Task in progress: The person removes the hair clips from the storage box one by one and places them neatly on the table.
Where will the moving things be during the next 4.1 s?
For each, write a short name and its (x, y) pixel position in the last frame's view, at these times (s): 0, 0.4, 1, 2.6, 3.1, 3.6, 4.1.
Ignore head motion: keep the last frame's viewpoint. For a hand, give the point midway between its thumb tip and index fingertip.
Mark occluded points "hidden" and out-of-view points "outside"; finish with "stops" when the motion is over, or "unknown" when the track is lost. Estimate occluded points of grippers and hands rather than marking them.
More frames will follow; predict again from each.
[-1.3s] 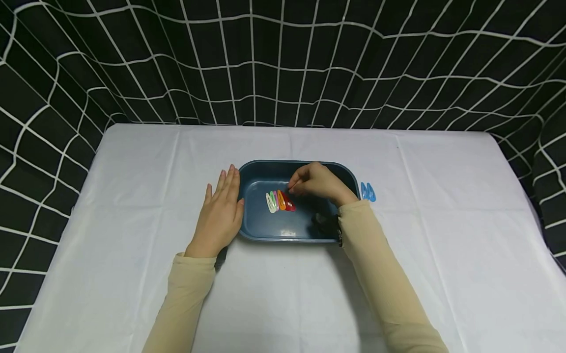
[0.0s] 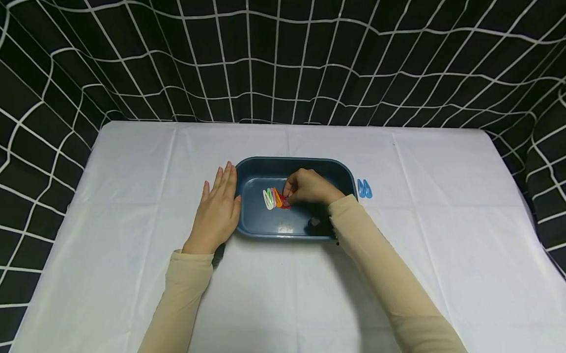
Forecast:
red hair clip: (287, 202) (285, 202) (283, 198) (286, 182) (295, 176) (316, 176) (324, 180)
right hand: (299, 198) (300, 199) (300, 197) (301, 184) (309, 180) (325, 180) (333, 183)

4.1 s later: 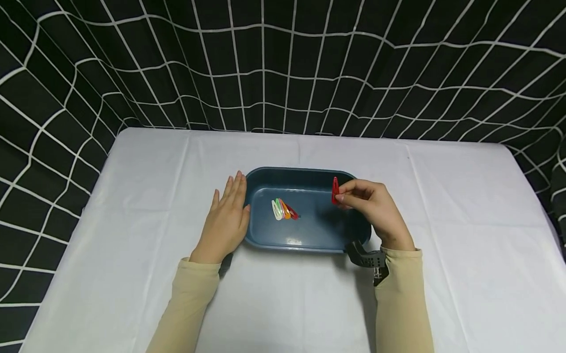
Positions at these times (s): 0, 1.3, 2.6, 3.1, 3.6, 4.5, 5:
red hair clip: (335, 191) (358, 187) (369, 189) (391, 189) (397, 193) (388, 201) (386, 201)
right hand: (345, 194) (364, 192) (376, 194) (393, 194) (400, 198) (392, 204) (393, 204)

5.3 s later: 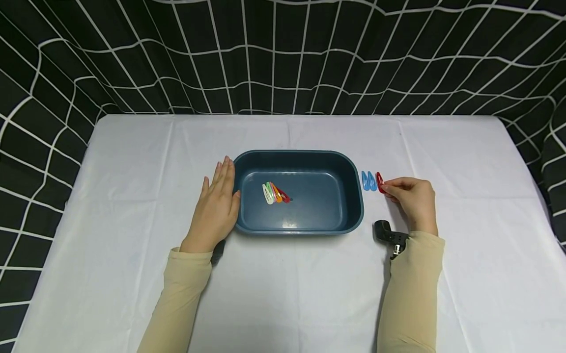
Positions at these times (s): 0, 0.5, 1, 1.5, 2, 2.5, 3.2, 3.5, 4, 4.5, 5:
right hand: (388, 185) (386, 185) (387, 185) (387, 185) (386, 186) (387, 186) (387, 184) (389, 182) (390, 179) (393, 172) (390, 166)

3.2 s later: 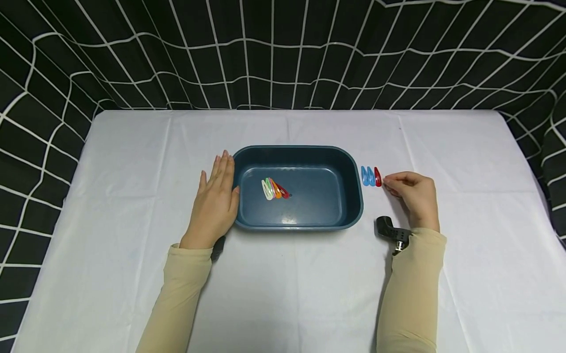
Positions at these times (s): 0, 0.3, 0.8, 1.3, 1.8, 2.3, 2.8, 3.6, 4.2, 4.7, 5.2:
right hand: (386, 179) (388, 178) (389, 175) (393, 167) (389, 162) (377, 161) (361, 164) (343, 169) (338, 171) (324, 170) (305, 167)

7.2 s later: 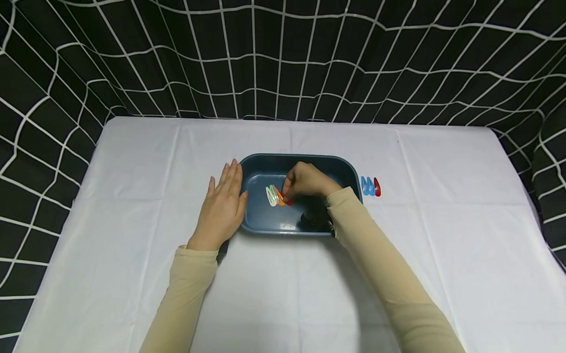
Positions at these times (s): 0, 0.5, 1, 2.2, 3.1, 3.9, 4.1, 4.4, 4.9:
red hair clip: (286, 198) (289, 196) (288, 196) (325, 182) (332, 184) (335, 180) (336, 179) (338, 176) (352, 172)
right hand: (297, 196) (300, 195) (300, 193) (333, 183) (340, 182) (343, 181) (345, 180) (346, 177) (358, 175)

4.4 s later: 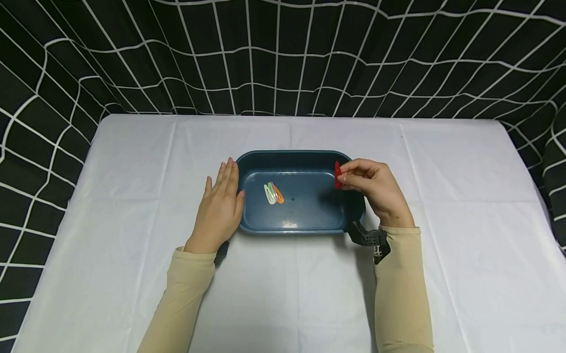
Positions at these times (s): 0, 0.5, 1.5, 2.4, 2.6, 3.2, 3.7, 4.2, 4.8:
red hair clip: (338, 175) (352, 171) (383, 171) (390, 180) (391, 183) (388, 185) stops
right hand: (346, 175) (359, 173) (388, 172) (392, 180) stops

